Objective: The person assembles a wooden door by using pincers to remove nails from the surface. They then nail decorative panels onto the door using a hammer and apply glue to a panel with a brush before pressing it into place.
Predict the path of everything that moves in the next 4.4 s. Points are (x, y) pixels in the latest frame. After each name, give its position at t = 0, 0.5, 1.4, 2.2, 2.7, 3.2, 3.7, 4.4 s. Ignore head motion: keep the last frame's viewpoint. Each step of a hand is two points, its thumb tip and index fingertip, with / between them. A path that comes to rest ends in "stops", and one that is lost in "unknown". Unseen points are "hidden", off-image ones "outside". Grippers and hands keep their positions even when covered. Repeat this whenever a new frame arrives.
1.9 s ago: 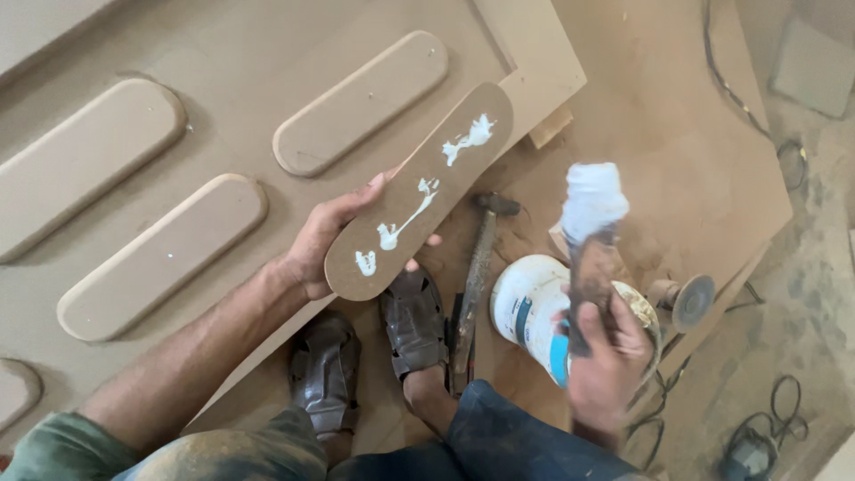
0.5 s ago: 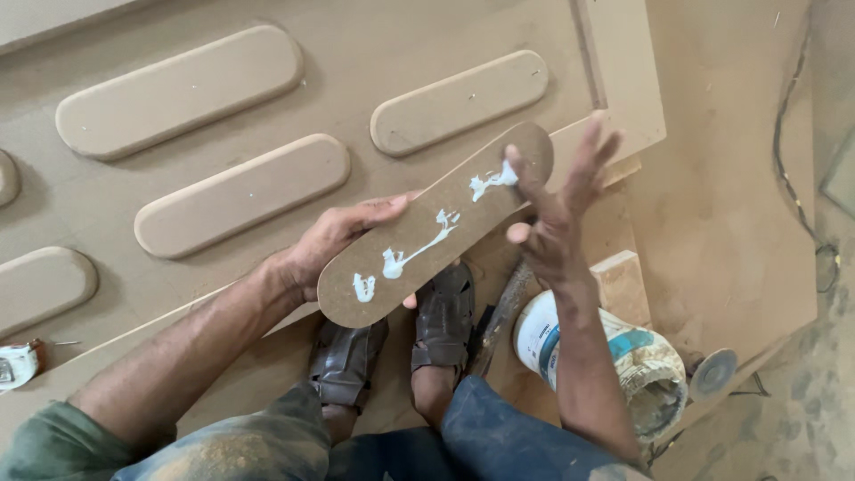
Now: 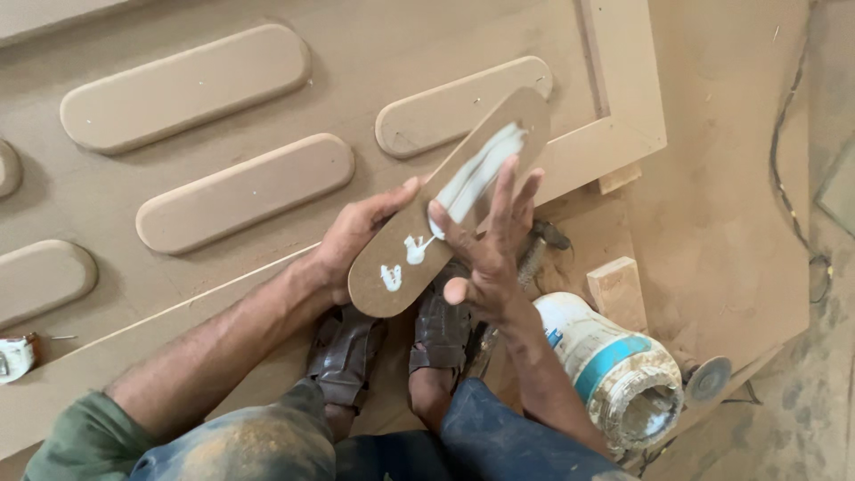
oval wooden panel: (448, 203) (428, 166) (434, 144) (419, 197) (416, 188) (401, 172) (398, 149) (394, 141)
left hand: (412, 182)/(451, 196) (396, 142)/(446, 160) (390, 130)/(443, 145) (400, 181)/(423, 149) (386, 167)/(419, 143) (366, 151)/(402, 130) (369, 137)/(404, 107) (363, 113)/(401, 104)
right hand: (451, 293)/(430, 210) (412, 345)/(381, 256) (419, 297)/(426, 210) (473, 171)/(491, 85) (486, 178)/(516, 97) (443, 198)/(463, 116) (542, 158)/(544, 71) (438, 169)/(457, 84)

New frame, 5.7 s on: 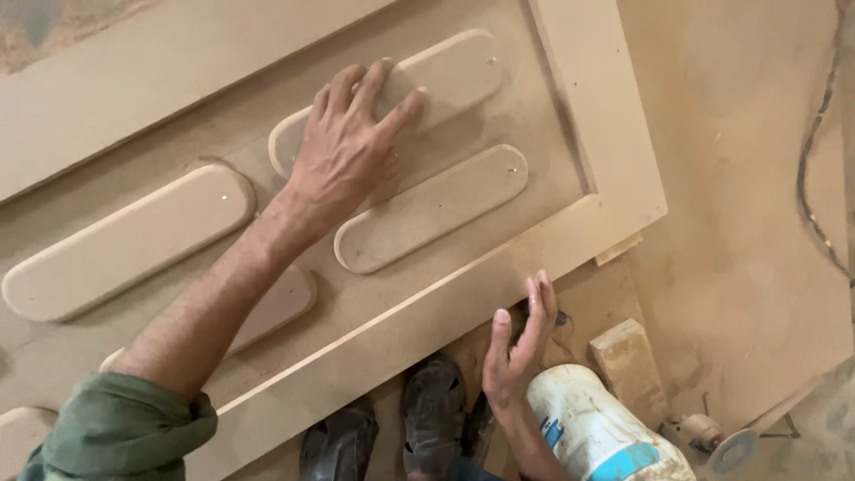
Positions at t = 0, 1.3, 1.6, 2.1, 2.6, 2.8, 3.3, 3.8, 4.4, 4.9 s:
oval wooden panel: (387, 104) (396, 99) (391, 99) (389, 91) (387, 99) (389, 99) (391, 107) (405, 100) (417, 95) (404, 118)
left hand: (386, 148)/(423, 90) (397, 137)/(422, 102) (395, 148)/(414, 94) (342, 185)/(273, 88) (337, 179)/(270, 90) (340, 179)/(269, 85) (456, 138)/(438, 48) (477, 107)/(459, 45) (488, 105)/(472, 51) (482, 124)/(469, 74)
right hand: (503, 311)/(530, 279) (532, 338)/(547, 319) (524, 347)/(538, 328) (508, 357)/(541, 334) (503, 363)/(547, 341) (502, 365)/(553, 347) (495, 367)/(536, 358) (492, 376)/(532, 364) (488, 381)/(531, 372) (505, 361)/(543, 353)

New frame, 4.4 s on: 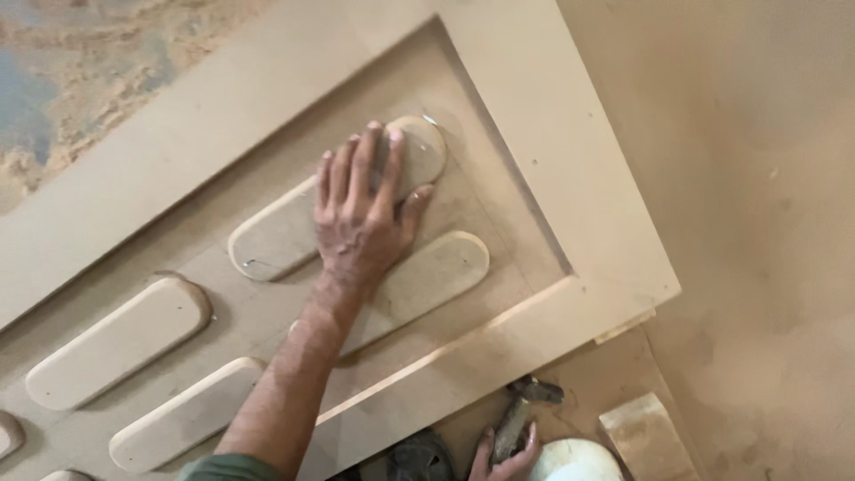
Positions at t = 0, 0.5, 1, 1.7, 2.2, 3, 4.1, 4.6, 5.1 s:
oval wooden panel: (337, 198) (334, 214) (337, 209) (324, 188) (323, 182) (303, 184) (293, 188) (322, 197) (310, 190)
ball-peen hammer: (509, 430) (495, 439) (498, 443) (532, 439) (542, 419) (473, 229) (446, 218) (446, 244) (438, 222)
left hand: (427, 187)/(396, 134) (424, 206)/(400, 156) (423, 201)/(403, 156) (403, 181)/(385, 129) (401, 179)/(383, 122) (382, 177)/(365, 121) (377, 182)/(355, 123) (396, 194)/(366, 133) (392, 188)/(367, 127)
right hand: (488, 428)/(533, 424) (497, 419)/(542, 411) (497, 418)/(541, 410) (517, 448)/(559, 443) (534, 413)/(570, 395) (464, 264)/(486, 252) (447, 248)/(468, 248) (451, 254)/(473, 233) (443, 248)/(468, 235)

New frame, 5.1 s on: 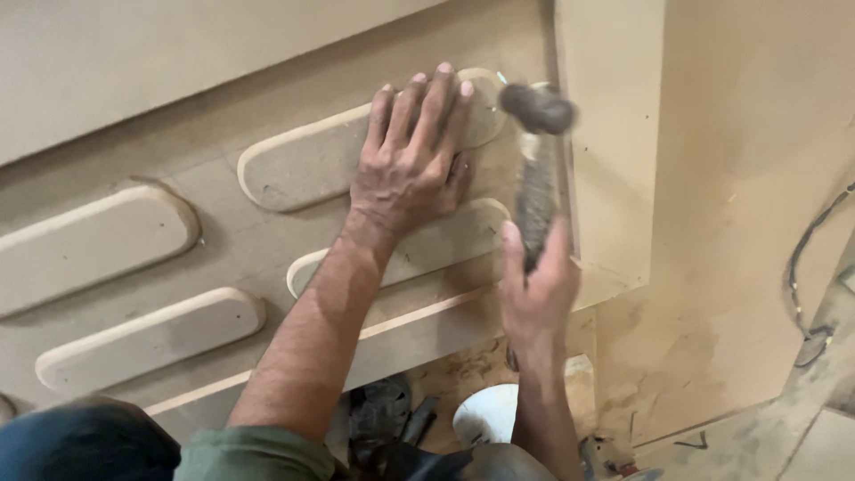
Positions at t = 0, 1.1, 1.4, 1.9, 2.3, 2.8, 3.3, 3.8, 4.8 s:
oval wooden panel: (371, 140) (417, 144) (410, 138) (399, 137) (377, 146) (382, 107) (375, 114) (383, 105) (372, 102)
ball-peen hammer: (533, 214) (551, 240) (558, 229) (601, 242) (588, 264) (602, 223) (578, 207) (567, 218) (691, 356)
left hand: (461, 156)/(463, 86) (471, 155)/(473, 91) (472, 151)/(475, 89) (470, 149)/(471, 85) (465, 144)/(450, 76) (469, 117)/(463, 52) (483, 115)/(483, 39) (487, 117)/(491, 36) (481, 109)/(477, 21)
right hand: (513, 231)/(533, 220) (547, 227)/(539, 203) (556, 214)/(544, 195) (591, 226)/(589, 199) (590, 268)/(576, 205) (598, 228)/(616, 187) (534, 233)/(554, 227) (535, 254)/(558, 239) (554, 258)/(630, 224)

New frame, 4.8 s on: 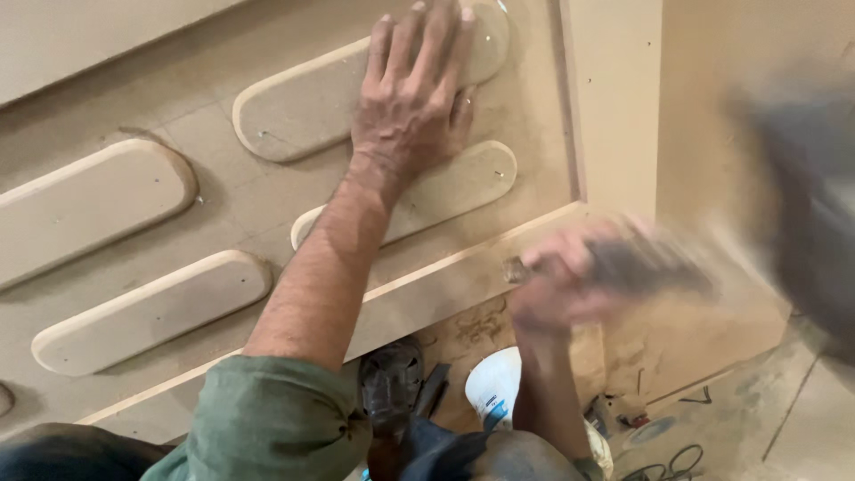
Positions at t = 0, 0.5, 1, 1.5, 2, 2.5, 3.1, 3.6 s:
oval wooden panel: (369, 83) (360, 81) (334, 62) stops
ball-peen hammer: (675, 265) (521, 135) (562, 217) (532, 227) (476, 229) (303, 200) (410, 224) (300, 176)
left hand: (464, 98)/(464, 16) (460, 96)/(457, 17) (283, 82)/(244, 50) (285, 133)/(224, 86) unknown
right hand: (552, 195)/(612, 164) (517, 167)/(560, 148) (552, 214)/(552, 198) (525, 220)/(523, 199) (438, 259)/(456, 222) (295, 227)/(324, 189) (315, 237)/(356, 191) (304, 217)/(325, 181)

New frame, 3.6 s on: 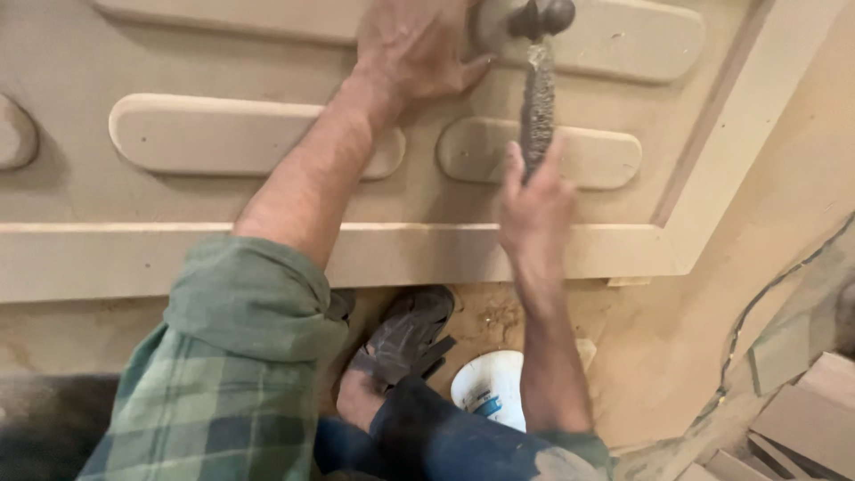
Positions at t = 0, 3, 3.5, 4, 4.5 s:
ball-peen hammer: (537, 123) (620, 140) (671, 196) (647, 283) (606, 297)
left hand: (488, 68)/(477, 6) (584, 19)/(596, 10) unknown
right hand: (517, 155)/(550, 136) (607, 169)/(610, 181) (636, 209)/(630, 211) (629, 285)/(617, 283) (580, 311)/(567, 311)

